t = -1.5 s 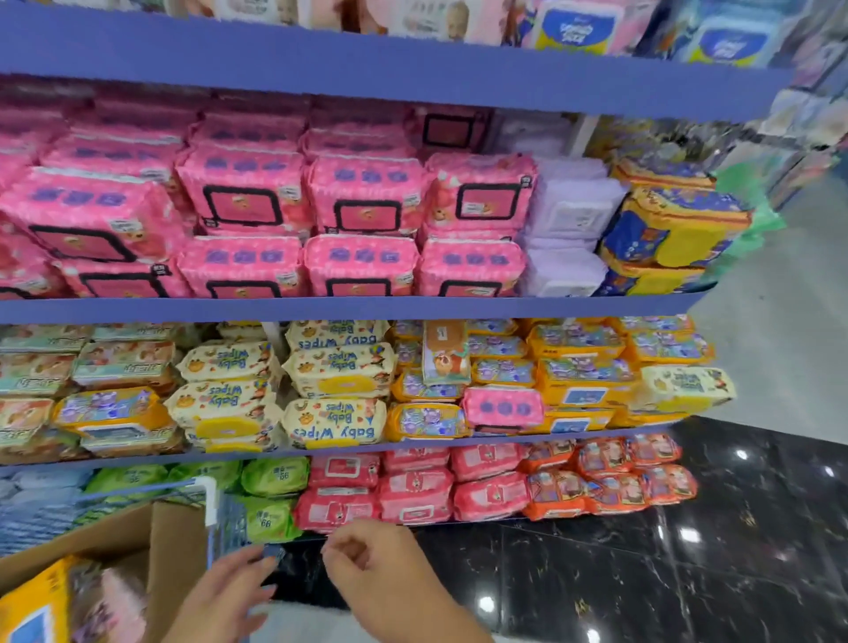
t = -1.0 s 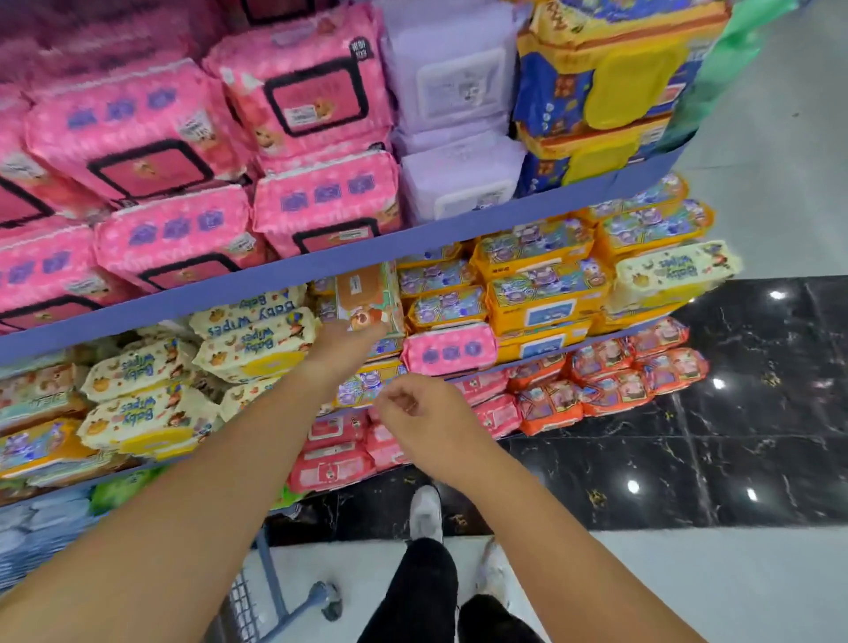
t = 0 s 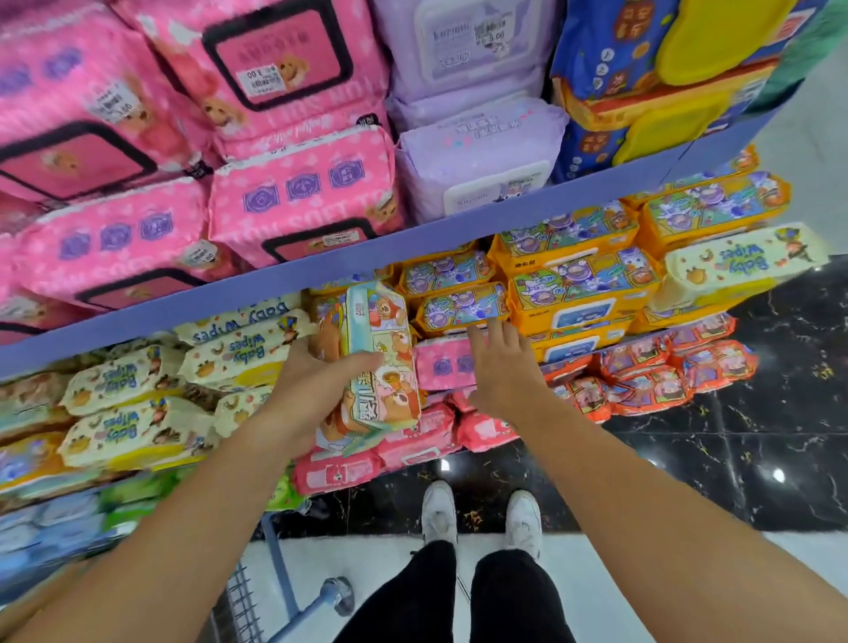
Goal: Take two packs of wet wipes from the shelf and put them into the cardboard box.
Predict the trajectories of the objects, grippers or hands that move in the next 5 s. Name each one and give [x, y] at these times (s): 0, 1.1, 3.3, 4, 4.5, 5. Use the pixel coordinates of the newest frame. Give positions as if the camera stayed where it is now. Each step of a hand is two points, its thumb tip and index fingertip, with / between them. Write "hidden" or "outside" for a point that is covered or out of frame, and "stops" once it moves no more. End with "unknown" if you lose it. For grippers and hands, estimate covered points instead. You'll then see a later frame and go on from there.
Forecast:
teal bear-print wipes pack with brown lid: [367, 361] outside outside outside stops
pink wipes pack with black-rimmed lid: [453, 362] [220, 604] [165, 582] stops
left hand: [381, 360]/[344, 343] outside outside unknown
right hand: [472, 391]/[476, 326] outside/[222, 641] outside unknown

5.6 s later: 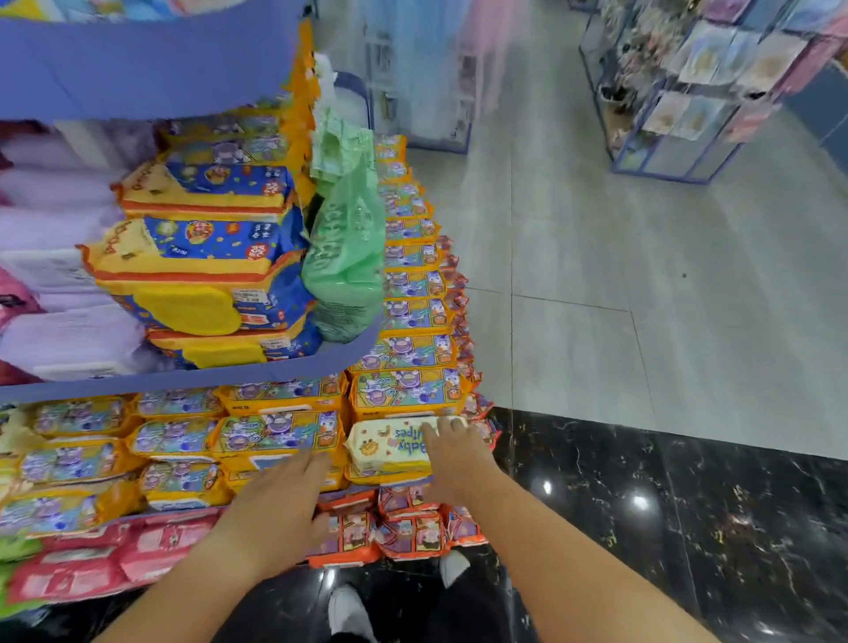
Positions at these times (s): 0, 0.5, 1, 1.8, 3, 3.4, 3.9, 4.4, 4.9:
cream Baby Wipes pack with yellow lid: [401, 445] [391, 449] [391, 457] outside outside outside outside outside outside
left hand: [335, 497]/[336, 437] [366, 476]/[343, 435] [350, 566]/[309, 523] unknown
right hand: [420, 488]/[428, 421] [421, 463]/[412, 410] [406, 495]/[400, 428] outside unknown

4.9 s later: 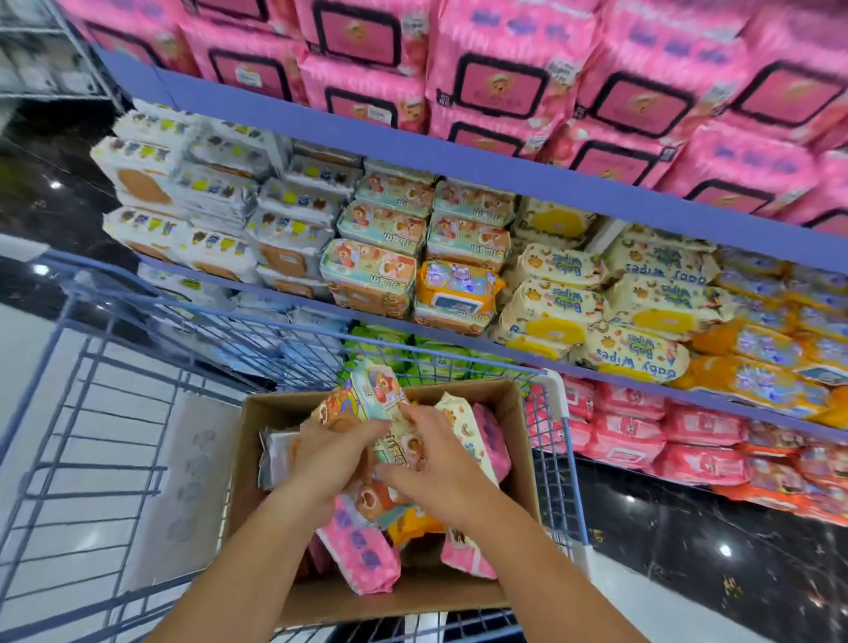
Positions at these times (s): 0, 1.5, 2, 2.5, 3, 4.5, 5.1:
teal bear-print wipes pack with brown lid: [371, 435] [385, 465] [385, 465] [360, 469] [362, 474] [488, 375] [475, 279]
small orange wipes pack with blue label: [458, 288] [441, 288] [429, 346] [421, 456] [420, 443] [367, 488] [367, 488]
left hand: [393, 426]/[362, 428] [447, 310]/[432, 286] [438, 312]/[400, 300] [405, 480]/[376, 481] [387, 484]/[379, 497] [476, 415]/[415, 286] [481, 248]/[431, 158]
right hand: [381, 465]/[401, 407] [452, 302]/[455, 271] [437, 343]/[441, 330] [407, 453]/[437, 442] [413, 454]/[432, 419] [564, 394]/[569, 277] [476, 310]/[460, 196]

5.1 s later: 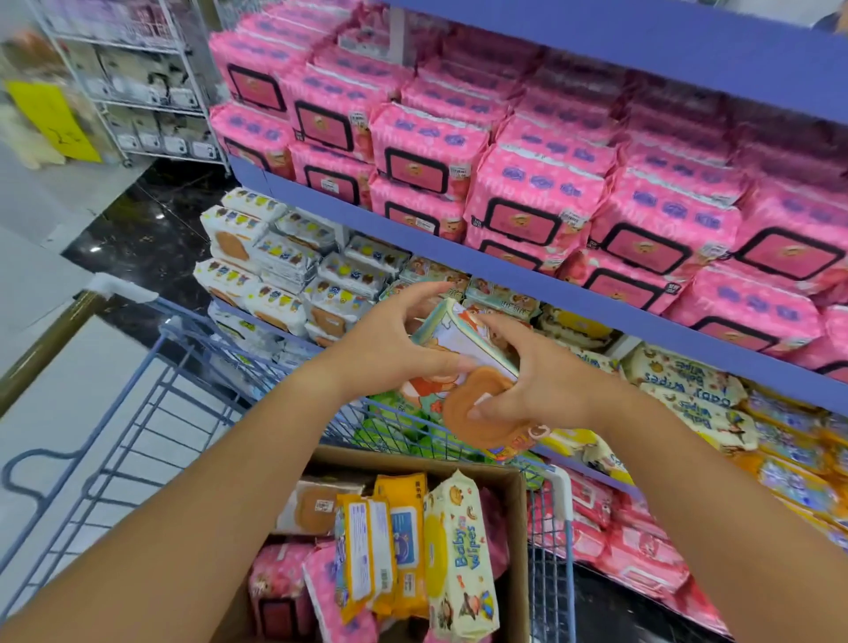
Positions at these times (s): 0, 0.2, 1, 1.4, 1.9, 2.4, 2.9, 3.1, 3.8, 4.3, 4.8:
teal bear-print wipes pack with brown lid: [470, 382] [474, 371] stops
cream Baby Wipes pack with yellow lid: [458, 557] [458, 557] [458, 557] [458, 557] [458, 557] [453, 545] [480, 516] [544, 494] [784, 538] [708, 473] [666, 449]
small orange wipes pack with blue label: [363, 554] [363, 554] [363, 554] [363, 554] [363, 554] [361, 550] [379, 544] stops
left hand: [475, 361]/[451, 280] [421, 385]/[406, 337] [384, 402]/[373, 395] [375, 421]/[374, 395] [383, 519]/[363, 487] [376, 571]/[351, 537] [477, 523]/[460, 482] [544, 528]/[526, 436] [841, 599]/outside [735, 549]/[720, 449] [657, 588]/[632, 505]
right hand: [468, 408]/[472, 309] [469, 393]/[484, 320] [464, 383]/[472, 338] [456, 393]/[473, 341] [445, 494]/[478, 450] [434, 559]/[478, 526] [477, 527]/[485, 500] [552, 522]/[533, 486] outside [746, 519]/[750, 448] [671, 472]/[682, 423]

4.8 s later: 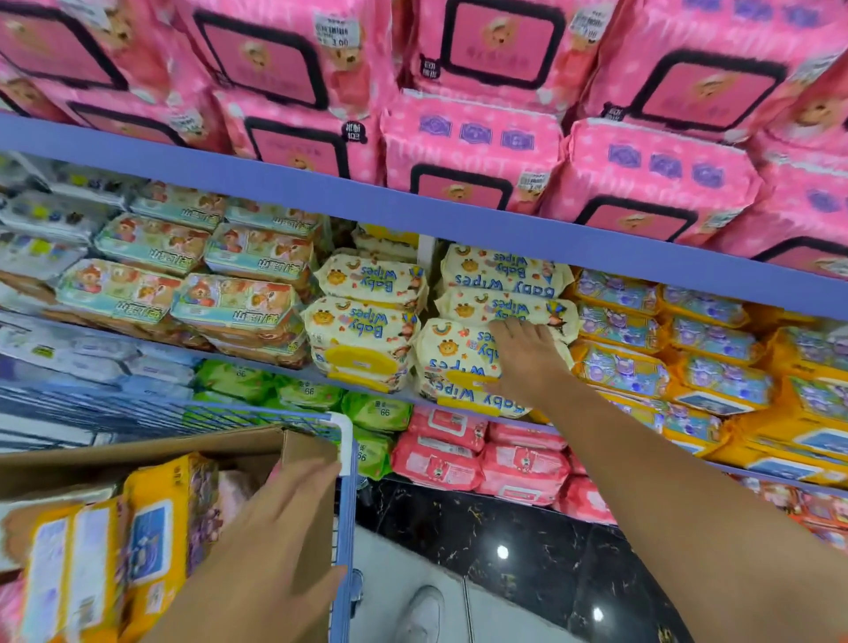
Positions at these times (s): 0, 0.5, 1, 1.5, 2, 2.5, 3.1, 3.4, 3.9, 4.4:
small orange wipes pack with blue label: [73, 573] [73, 573] [73, 573] [107, 548] [50, 555] outside outside outside outside [791, 505]
left hand: [344, 570]/[338, 457] [341, 536]/[341, 430] [110, 633]/[92, 558] [98, 596]/[103, 584] outside outside unknown
right hand: [478, 389]/[493, 327] [441, 416]/[456, 340] [169, 558]/[197, 496] [95, 596]/[129, 568] outside/[23, 532] outside unknown

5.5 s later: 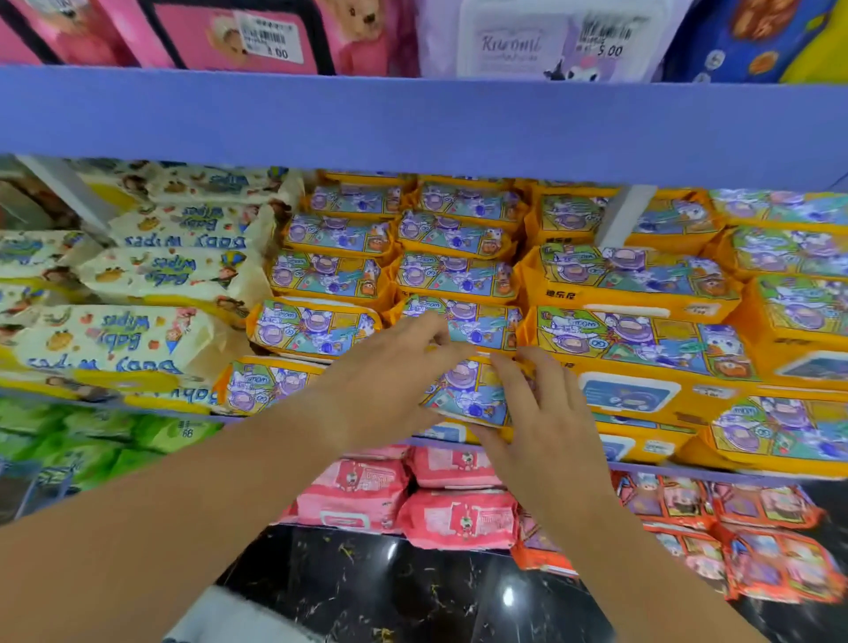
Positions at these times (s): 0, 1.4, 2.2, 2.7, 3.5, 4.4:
small orange wipes pack with blue label: [457, 395] [433, 394] [412, 391] stops
left hand: [436, 414]/[467, 346] [352, 456]/[386, 364] unknown
right hand: [476, 429]/[500, 360] [477, 495]/[483, 402] unknown

